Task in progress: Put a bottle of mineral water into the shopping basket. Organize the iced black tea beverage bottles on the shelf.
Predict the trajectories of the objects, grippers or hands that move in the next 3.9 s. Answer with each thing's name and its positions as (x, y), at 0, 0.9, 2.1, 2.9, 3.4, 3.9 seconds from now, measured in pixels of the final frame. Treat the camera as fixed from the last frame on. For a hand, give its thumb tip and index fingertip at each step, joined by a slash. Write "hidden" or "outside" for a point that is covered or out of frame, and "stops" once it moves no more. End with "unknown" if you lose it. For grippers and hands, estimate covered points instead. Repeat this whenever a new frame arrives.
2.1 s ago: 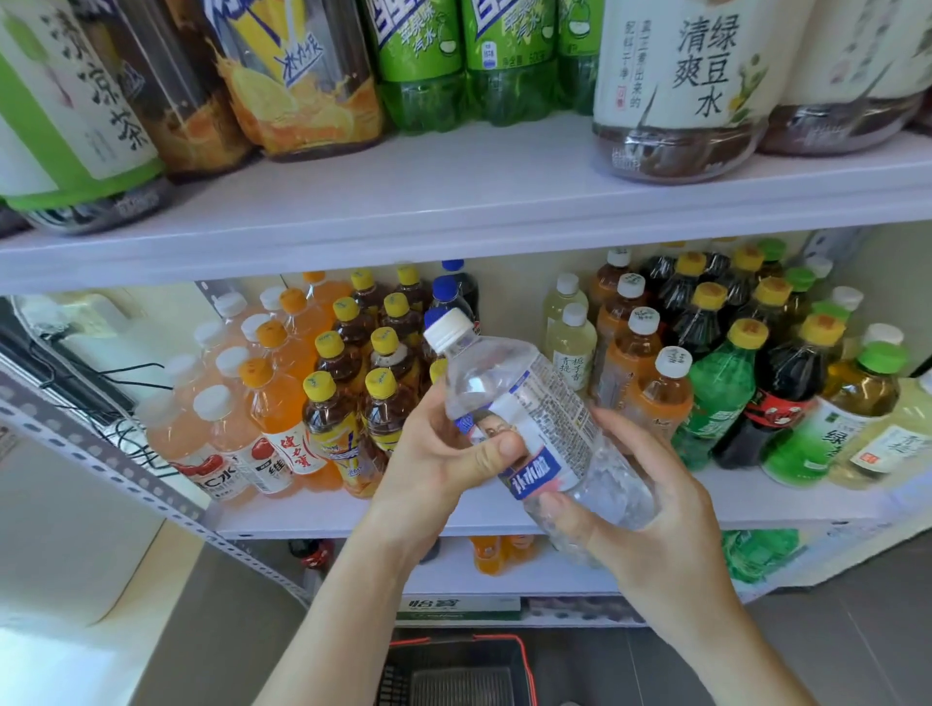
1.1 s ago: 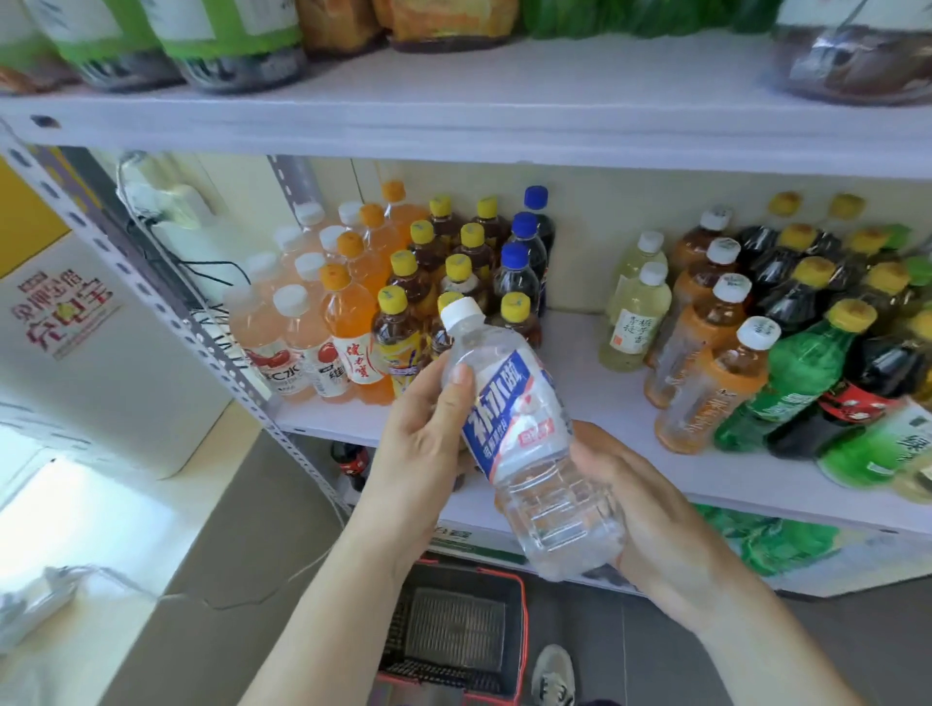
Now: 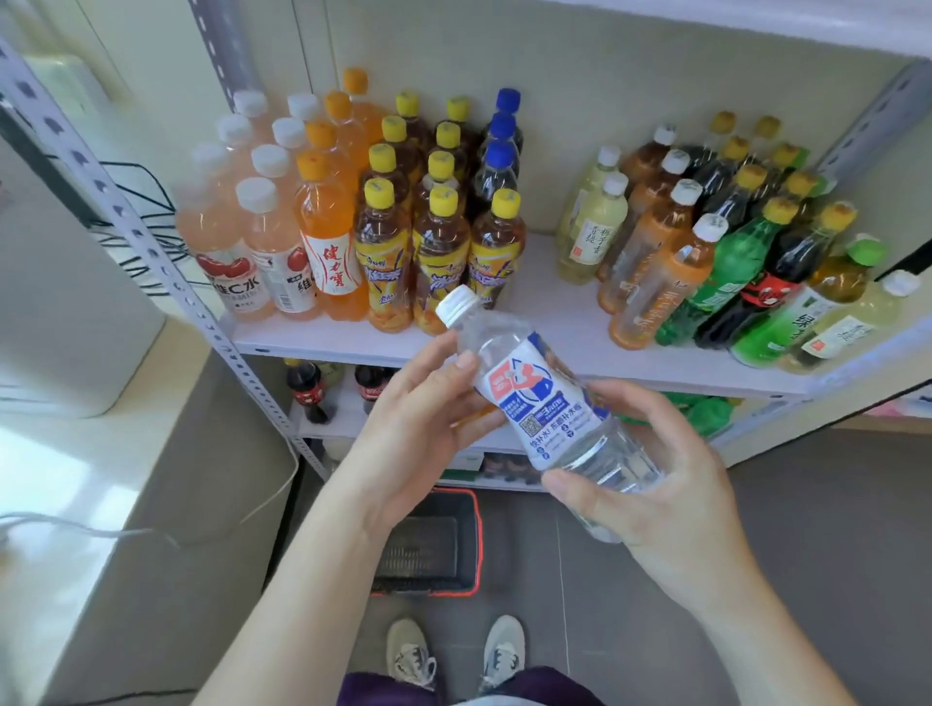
clear water bottle with white cap: (550, 410) (458, 533) (405, 540) stops
iced black tea bottle with yellow cap: (494, 255) (494, 255) (494, 255) (494, 255) (503, 262) (548, 235)
left hand: (483, 365)/(496, 339) (400, 546)/(404, 566) (370, 526)/(383, 514) (464, 268)/(488, 237) (516, 211)/(503, 189) (560, 123)/(550, 113)
right hand: (547, 491)/(583, 390) (483, 490)/(474, 489) (454, 504)/(441, 496) (509, 290)/(510, 246) (488, 269)/(499, 232) (556, 307)/(549, 262)

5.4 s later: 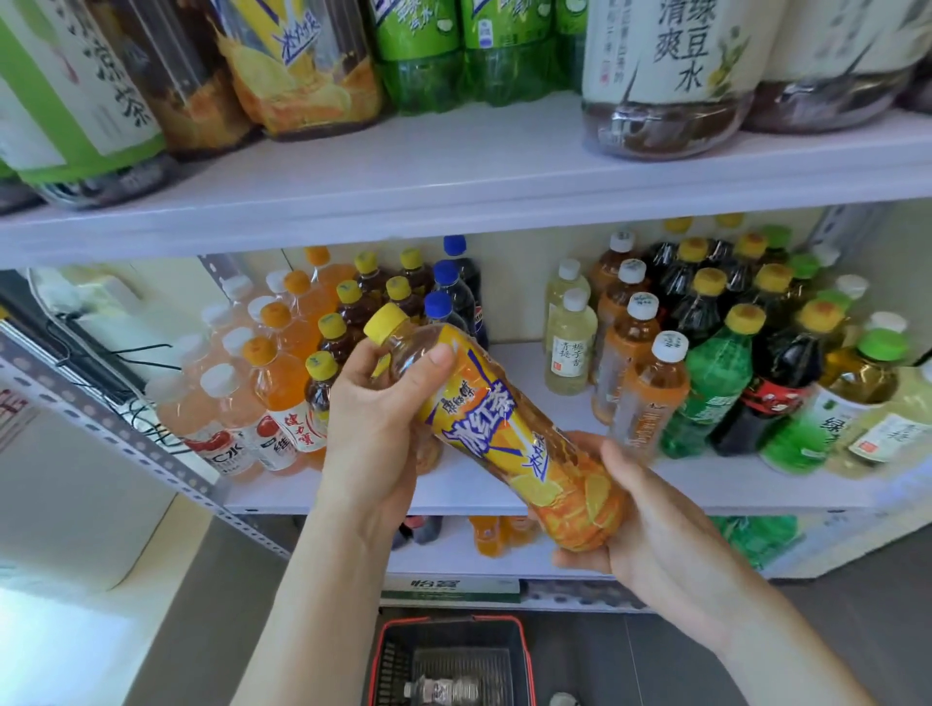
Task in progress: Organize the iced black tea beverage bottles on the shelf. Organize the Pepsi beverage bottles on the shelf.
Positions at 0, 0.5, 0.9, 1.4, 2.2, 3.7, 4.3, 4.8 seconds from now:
iced black tea bottle with yellow cap: (498, 426) (517, 421) (524, 404) (526, 413) (547, 406) (586, 400) (588, 389) (588, 389)
Pepsi bottle with blue cap: (446, 319) (446, 319) (446, 319) (446, 319) (446, 319) (446, 319) (465, 409) (416, 486)
left hand: (453, 354)/(432, 333) (482, 389)/(452, 334) (526, 367)/(468, 317) (496, 381)/(475, 328) (524, 356)/(525, 310) (514, 353)/(526, 308) (475, 345)/(448, 342) (320, 341)/(337, 363)
right hand: (574, 448)/(541, 442) (617, 452)/(555, 473) (598, 486)/(608, 420) (623, 461)/(604, 436) (631, 450)/(581, 458) (615, 405)/(608, 354) (538, 460)/(548, 407) (509, 504)/(455, 523)

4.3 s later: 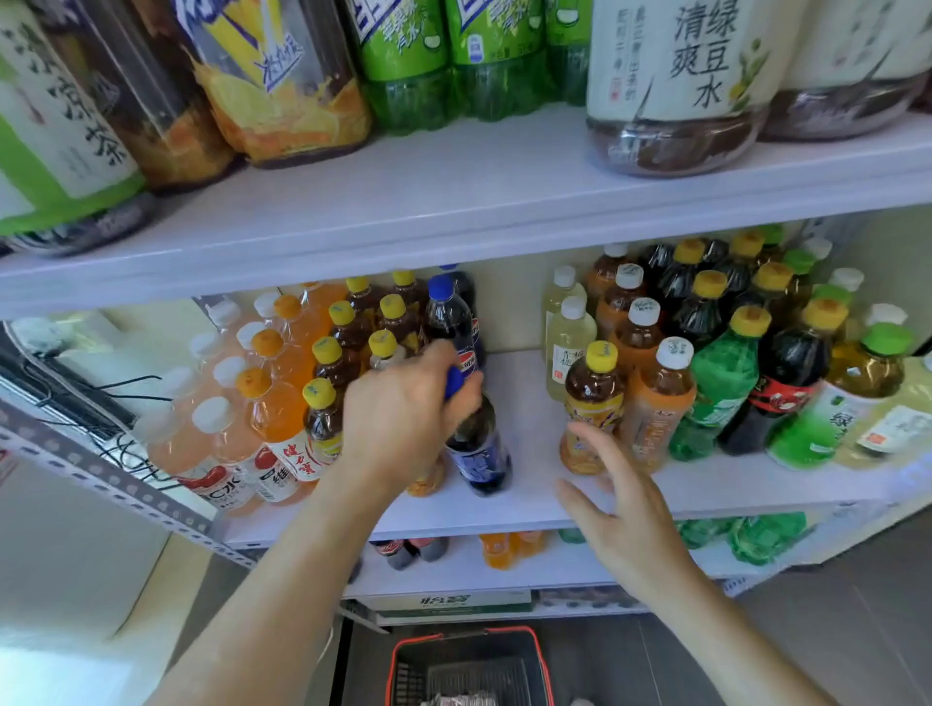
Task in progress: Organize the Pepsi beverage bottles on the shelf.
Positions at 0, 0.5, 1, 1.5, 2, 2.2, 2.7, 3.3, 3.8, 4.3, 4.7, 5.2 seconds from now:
Pepsi bottle with blue cap: (473, 434) (416, 539) (484, 467) (507, 439) (533, 424) (535, 426) (529, 439) (516, 436) (521, 452) (513, 441) (524, 418) (530, 339)
left hand: (480, 367)/(451, 364) (320, 378)/(339, 399) (376, 335)/(390, 366) (409, 313)/(416, 338) (458, 335)/(462, 323) (460, 335)/(465, 331) (469, 347)/(465, 361) (427, 332)/(447, 342) (428, 356)/(433, 388) (458, 342)/(453, 357) (494, 352)/(480, 357) (530, 292)/(515, 285)
right hand: (552, 480)/(558, 424) (532, 541)/(475, 561) (585, 527)/(565, 473) (607, 469)/(574, 443) (575, 529)/(585, 429) (584, 524)/(593, 426) (579, 521)/(577, 437) (603, 442)/(563, 446) (573, 540)/(565, 438) (539, 532)/(551, 456) (567, 477)/(583, 421) (588, 410)/(587, 348)

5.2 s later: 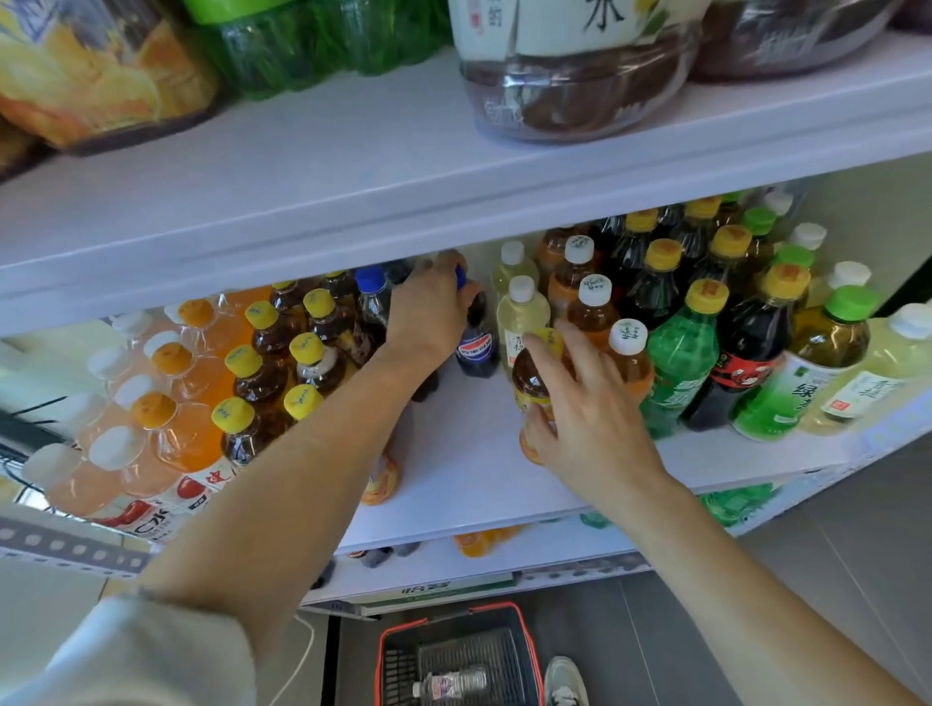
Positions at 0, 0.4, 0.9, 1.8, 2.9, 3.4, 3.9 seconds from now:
Pepsi bottle with blue cap: (475, 328) (474, 307) (453, 301) stops
Pepsi bottle with blue cap: (383, 309) (383, 309) (406, 340) (310, 572) (250, 633) (276, 571) (323, 532)
left hand: (471, 275)/(454, 268) (460, 238)/(463, 248) (386, 301)/(376, 261) (216, 366)/(264, 376) (244, 365)/(267, 362) (250, 365)/(267, 387) (283, 342)/(303, 368)
right hand: (538, 407)/(533, 337) (544, 410)/(539, 332) (573, 419)/(562, 376) (532, 468)/(462, 520) (509, 531)/(468, 490) (454, 603)/(478, 419) (474, 543)/(473, 466)

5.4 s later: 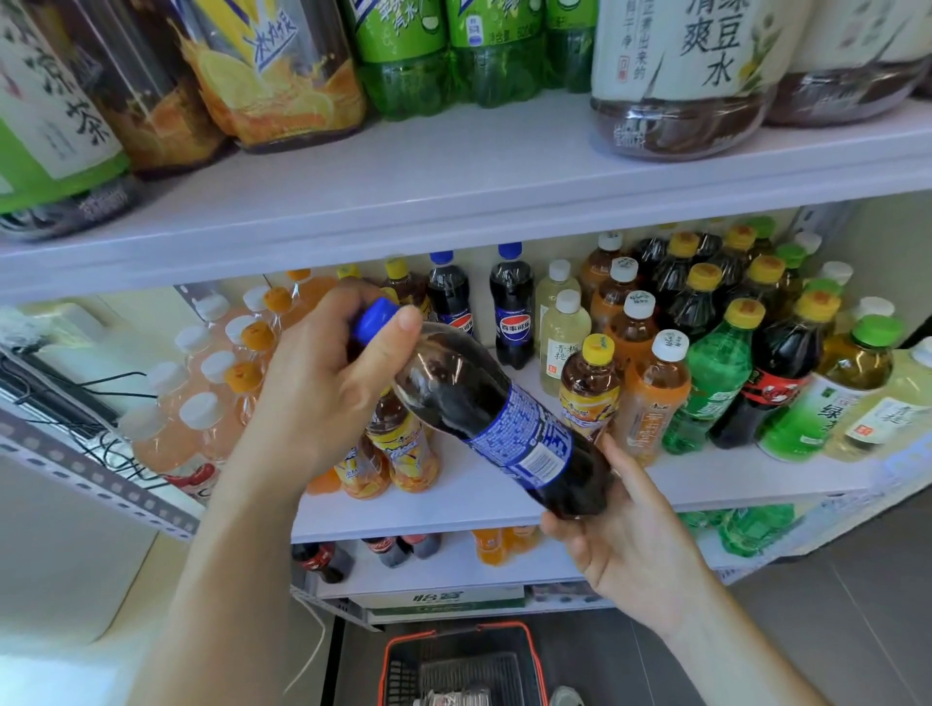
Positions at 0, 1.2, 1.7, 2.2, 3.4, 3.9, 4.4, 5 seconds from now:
Pepsi bottle with blue cap: (492, 412) (504, 376) (527, 333) (517, 326) stops
Pepsi bottle with blue cap: (450, 297) (450, 297) (465, 310) (475, 319) (459, 467) (470, 458) (430, 438) (475, 425)
left hand: (405, 309)/(397, 332) (505, 325)/(490, 306) (513, 291)/(515, 280) (461, 282)/(458, 276) (392, 323)/(398, 340) (370, 345)/(400, 345) (446, 378)/(431, 345) (473, 397)/(491, 370)
right hand: (589, 443)/(533, 456) (604, 413)/(604, 368) (581, 399)/(573, 336) (583, 376)/(595, 325) (524, 530)/(489, 489) unknown

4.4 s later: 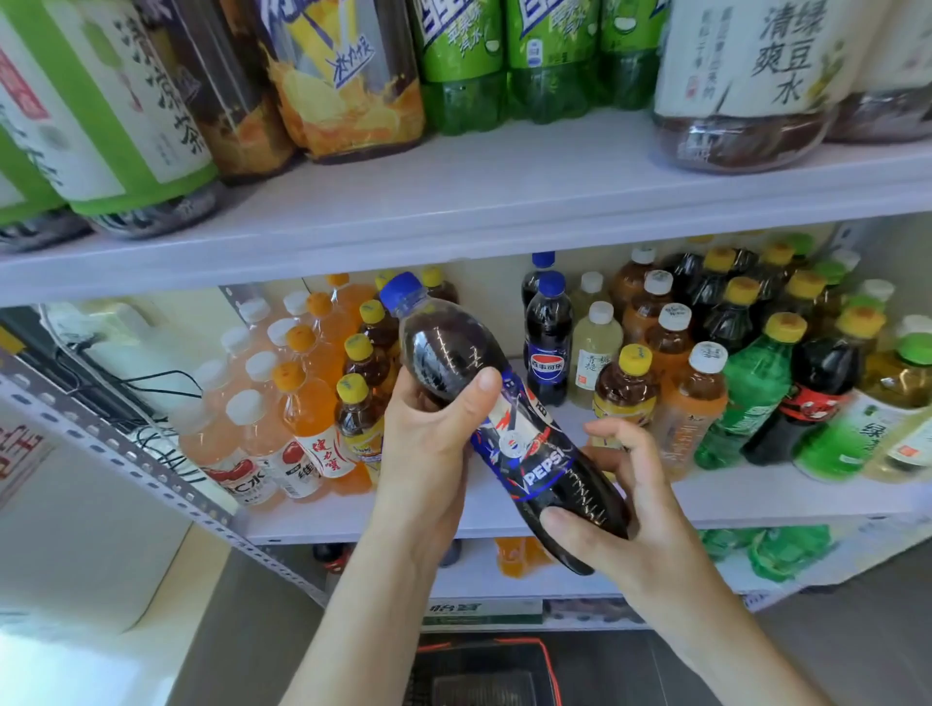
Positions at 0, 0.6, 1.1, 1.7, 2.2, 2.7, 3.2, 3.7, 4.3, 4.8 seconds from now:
Pepsi bottle with blue cap: (505, 426) (538, 418) (515, 422) (553, 427) (526, 435) (556, 462) (543, 427) (535, 436) (543, 423) (556, 388)
left hand: (497, 378)/(477, 348) (528, 396)/(534, 374) (506, 370)/(493, 363) (536, 407)/(529, 360) (511, 351)/(475, 343) (555, 388)/(557, 314) (484, 335)/(472, 355) (450, 334)/(467, 332) (510, 355)/(494, 358) (559, 344)/(534, 334)
right hand: (568, 529)/(579, 425) (620, 455)/(554, 465) (560, 526)/(566, 432) (596, 489)/(557, 441) (539, 546)/(572, 450) (591, 512)/(522, 491) (557, 510)/(599, 440) (572, 524)/(559, 448) (560, 502)/(578, 432) (621, 396)/(616, 336)

